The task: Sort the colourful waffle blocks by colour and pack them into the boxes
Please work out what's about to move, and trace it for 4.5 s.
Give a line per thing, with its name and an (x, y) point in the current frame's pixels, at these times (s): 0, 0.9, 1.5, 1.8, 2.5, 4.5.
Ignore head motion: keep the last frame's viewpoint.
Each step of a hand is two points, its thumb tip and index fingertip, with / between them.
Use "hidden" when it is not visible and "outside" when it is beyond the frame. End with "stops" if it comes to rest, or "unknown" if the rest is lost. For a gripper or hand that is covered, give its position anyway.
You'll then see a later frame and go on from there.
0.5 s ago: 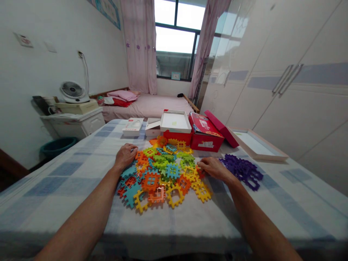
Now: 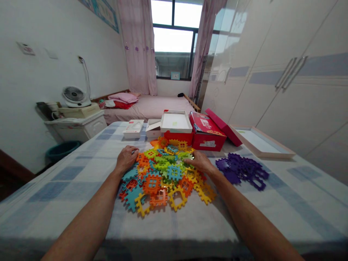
pile of purple waffle blocks: (242, 170) (242, 170) (242, 170) (242, 170) (242, 170) (230, 166)
small bunch of green waffle blocks: (186, 159) (189, 161) (191, 164) (192, 161) (183, 150) (294, 180)
right hand: (183, 160)/(188, 159) (189, 161)/(188, 157) (193, 161)/(195, 163) (193, 156)/(194, 157) (183, 151)/(183, 148) (240, 156)/(242, 152)

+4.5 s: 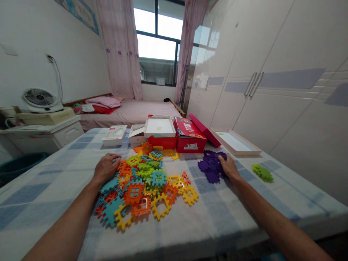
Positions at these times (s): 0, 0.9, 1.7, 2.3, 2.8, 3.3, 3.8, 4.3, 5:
teal waffle window block: (159, 178) (159, 178) (159, 178) (159, 178) (162, 178) (173, 163) (174, 158) (175, 159) (176, 160)
right hand: (220, 156)/(222, 152) (178, 161)/(174, 155) (165, 164)/(164, 159) (167, 165)/(163, 159) (161, 181)/(157, 172) (172, 160)/(173, 160) (172, 160)/(170, 155) (159, 170)/(157, 157) (149, 174)/(146, 161)

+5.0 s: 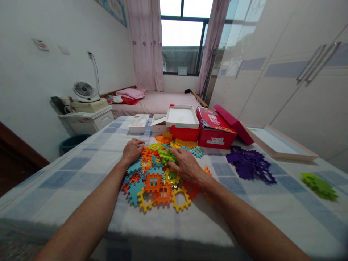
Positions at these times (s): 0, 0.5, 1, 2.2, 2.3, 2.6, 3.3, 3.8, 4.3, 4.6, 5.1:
large bunch of green waffle blocks: (167, 156) (169, 153) (185, 142) (298, 176) (295, 176) (309, 192) stops
right hand: (170, 163)/(167, 150) (174, 157)/(168, 151) (189, 144)/(186, 142) (285, 175)/(290, 166) (281, 172)/(285, 165) (213, 165)/(208, 158) (184, 166)/(180, 155) (179, 176)/(169, 161) (176, 179)/(168, 159) (178, 175)/(171, 160) (179, 163)/(174, 157)

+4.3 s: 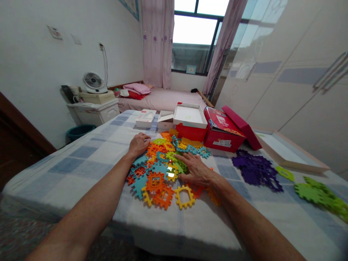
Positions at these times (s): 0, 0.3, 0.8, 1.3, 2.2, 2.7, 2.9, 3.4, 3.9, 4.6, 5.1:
bunch of green waffle blocks: (177, 162) (179, 163) (183, 156) (181, 154) outside outside hidden hidden hidden hidden hidden
few green waffle blocks: hidden hidden hidden hidden (172, 171) (172, 171) (172, 171) (172, 171) (173, 173) (196, 154) (180, 144)
green waffle frame block: (285, 173) (285, 173) (285, 173) (285, 173) (285, 173) (285, 173) (285, 173) (289, 176) (296, 178) stops
left hand: (149, 139)/(150, 139) (149, 139)/(150, 139) (149, 139)/(150, 139) (149, 139)/(150, 139) (149, 139)/(149, 140) (149, 139)/(149, 140) (149, 138)/(149, 140) (149, 139)/(150, 139) (149, 139)/(150, 139) (149, 139)/(150, 139) (154, 142)/(157, 142)
right hand: (180, 177)/(173, 156) (182, 173)/(176, 157) (184, 161)/(179, 155) (185, 160)/(181, 154) (346, 187)/outside (339, 194)/outside (309, 180)/(306, 174) (282, 173)/(279, 173) (173, 184)/(169, 166) (201, 161)/(195, 157) (178, 148)/(176, 147)

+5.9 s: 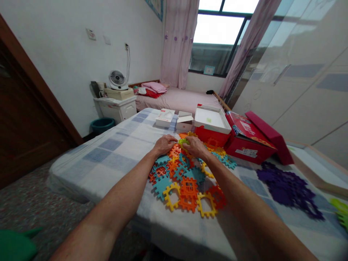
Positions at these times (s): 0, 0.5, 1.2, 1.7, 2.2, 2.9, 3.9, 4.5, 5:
few green waffle blocks: (184, 144) (195, 142) (305, 181) hidden hidden hidden hidden hidden hidden
bunch of teal waffle blocks: (218, 157) (218, 157) (218, 157) (218, 157) (218, 157) (218, 157) hidden (221, 159) (225, 156)
left hand: (174, 143)/(178, 142) (172, 141)/(175, 141) (173, 141)/(174, 142) (173, 142)/(174, 143) (171, 140)/(174, 139) (162, 131)/(165, 130) (166, 134)/(169, 133) stops
right hand: (184, 144)/(184, 145) (195, 142)/(195, 141) (315, 181)/(315, 174) outside (175, 185)/(170, 171) (167, 184)/(161, 169) (208, 161)/(206, 150) (230, 160)/(230, 160) (231, 154)/(229, 157)

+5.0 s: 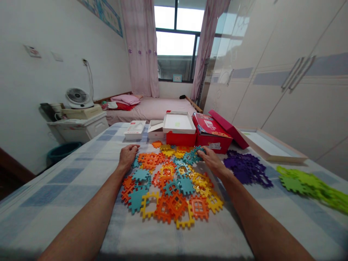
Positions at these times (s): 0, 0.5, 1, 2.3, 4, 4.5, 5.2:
bunch of teal waffle blocks: (194, 155) (195, 153) (183, 167) (187, 193) (297, 210) stops
right hand: (198, 152)/(198, 155) (194, 154)/(193, 150) (185, 166)/(186, 167) (191, 195)/(191, 192) unknown

